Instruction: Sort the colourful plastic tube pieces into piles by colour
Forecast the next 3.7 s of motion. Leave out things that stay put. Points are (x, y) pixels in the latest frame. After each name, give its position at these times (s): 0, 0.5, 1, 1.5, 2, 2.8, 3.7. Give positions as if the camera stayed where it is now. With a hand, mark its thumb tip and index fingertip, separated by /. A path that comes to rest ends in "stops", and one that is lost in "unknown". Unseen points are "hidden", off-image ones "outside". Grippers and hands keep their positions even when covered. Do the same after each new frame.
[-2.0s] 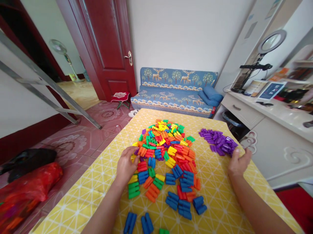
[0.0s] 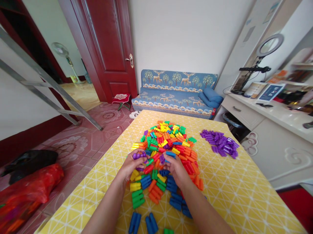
bunch of purple tube pieces: (139, 157) (140, 166) (148, 163) (141, 159) (139, 158) (139, 158) (154, 157)
purple tube piece: (163, 159) (165, 159) (155, 159) hidden hidden hidden hidden
blue tube piece: (171, 155) (171, 162) (162, 163) hidden hidden hidden hidden
purple tube piece: hidden hidden (167, 147) (175, 144) (164, 151) (167, 144) hidden
left hand: (147, 159)/(145, 154) (138, 169)/(142, 167) (149, 153)/(154, 152) (144, 152)/(141, 150) (144, 153)/(140, 151) (144, 153)/(141, 150) (149, 153)/(153, 150)
right hand: (164, 155)/(164, 155) (165, 162)/(165, 156) (153, 161)/(153, 157) (174, 144)/(174, 142) (164, 158)/(162, 148) (166, 144)/(163, 141) (149, 156)/(154, 150)

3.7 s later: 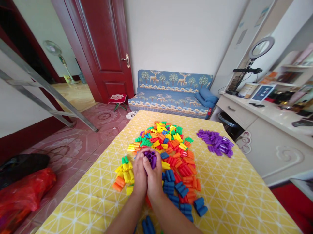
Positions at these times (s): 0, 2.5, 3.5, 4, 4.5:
bunch of purple tube pieces: (151, 159) (228, 158) hidden hidden hidden
small bunch of purple tube pieces: hidden hidden (152, 137) (143, 132) (155, 137)
left hand: (145, 154)/(149, 151) (156, 137)/(153, 128) (151, 136)/(152, 133) (142, 133)/(143, 130) (157, 142)/(158, 138)

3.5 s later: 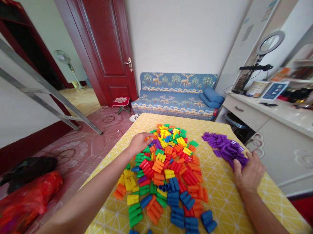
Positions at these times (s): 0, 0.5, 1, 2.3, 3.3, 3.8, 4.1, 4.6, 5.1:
small bunch of purple tube pieces: (154, 142) (145, 136) (157, 142) (160, 145) (144, 145) (147, 149) (147, 148) stops
purple tube piece: hidden hidden hidden hidden hidden hidden (170, 132) (166, 132) (163, 133)
left hand: (152, 141)/(154, 138) (144, 138)/(146, 134) (160, 147)/(160, 143) (158, 150)/(160, 148) (144, 141)/(145, 140) (149, 144)/(149, 143) (148, 143)/(147, 142) stops
right hand: (236, 160)/(246, 152) (236, 160)/(246, 152) (238, 160)/(248, 153) (219, 164)/(219, 166) (210, 157)/(208, 157) (161, 136)/(163, 128) (154, 141)/(156, 137) (171, 133)/(169, 133) (165, 133)/(162, 130)

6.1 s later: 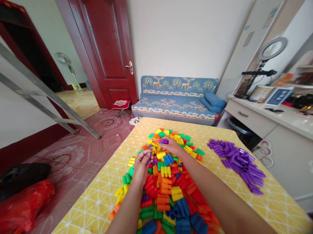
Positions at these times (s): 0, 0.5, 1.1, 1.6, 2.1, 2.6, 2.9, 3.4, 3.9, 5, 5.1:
small bunch of purple tube pieces: (148, 159) (160, 155) (191, 171) (232, 149) hidden hidden hidden hidden hidden hidden hidden
purple tube piece: (164, 141) (163, 152) hidden hidden hidden hidden hidden hidden hidden hidden hidden
small bunch of purple tube pieces: hidden hidden hidden hidden hidden hidden hidden hidden (157, 155) (144, 156) (143, 160)
left hand: (151, 153)/(151, 152) (156, 156)/(160, 150) (181, 180)/(182, 155) (148, 164)/(152, 157) (149, 165)/(153, 158) (150, 164)/(153, 159) (150, 162)/(151, 156) (152, 150)/(157, 145) (155, 162)/(161, 159) (148, 166)/(146, 159) (146, 173)/(146, 160)
right hand: (159, 146)/(161, 142) (159, 155)/(160, 148) (187, 166)/(186, 160) (233, 149)/(230, 143) (213, 146)/(219, 140) (213, 150)/(217, 140) (194, 159)/(194, 150) (184, 169)/(185, 160) stops

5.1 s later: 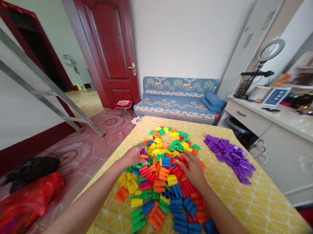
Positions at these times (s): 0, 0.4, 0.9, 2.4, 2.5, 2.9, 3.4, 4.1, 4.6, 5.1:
small bunch of purple tube pieces: (143, 152) (148, 160) (148, 152) (202, 195) (198, 196) (180, 210) (183, 220) (232, 170) hidden hidden
purple tube piece: (144, 184) (144, 184) (144, 184) (144, 185) (144, 185) (147, 176) (176, 206) hidden hidden hidden
left hand: (146, 163)/(146, 152) (143, 162)/(152, 159) (150, 156)/(150, 154) (138, 190)/(147, 184) (140, 190)/(147, 184) (147, 182)/(152, 177) (174, 208)/(180, 201) (150, 180)/(150, 178) (148, 179)/(149, 177) (151, 196)/(152, 193)
right hand: (180, 161)/(181, 155) (181, 162)/(181, 155) (181, 162)/(181, 155) (199, 181)/(197, 177) (196, 183)/(193, 179) (179, 191)/(172, 190) (182, 191)/(173, 194) (224, 172)/(229, 163) (220, 160)/(226, 153) (215, 190)/(220, 173)

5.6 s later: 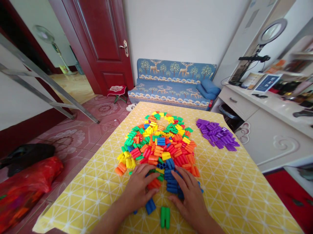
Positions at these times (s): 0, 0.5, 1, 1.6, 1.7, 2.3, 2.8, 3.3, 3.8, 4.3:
bunch of blue tube pieces: (172, 183) (168, 183) (174, 182) (184, 174) (185, 174) (166, 175) (161, 168) (162, 171) (176, 168) (225, 159)
small bunch of blue tube pieces: (161, 165) (161, 165) (161, 165) (169, 170) (169, 170) (149, 157) (152, 158) (154, 161) (149, 159) (150, 158)
left hand: (157, 189)/(161, 177) (143, 168)/(146, 167) (154, 162)/(157, 160) (167, 174)/(172, 162) (165, 174)/(169, 164) (155, 156)/(152, 152) (155, 159)/(156, 152) (155, 162)/(157, 154) (152, 160)/(153, 154) (153, 160)/(153, 153)
right hand: (172, 195)/(171, 174) (166, 189)/(163, 173) (172, 182)/(172, 174) (179, 173)/(182, 164) (180, 173)/(182, 165) (160, 181)/(161, 167) (160, 172)/(159, 166) (165, 160)/(160, 159) (178, 159)/(174, 162) (219, 159)/(225, 150)

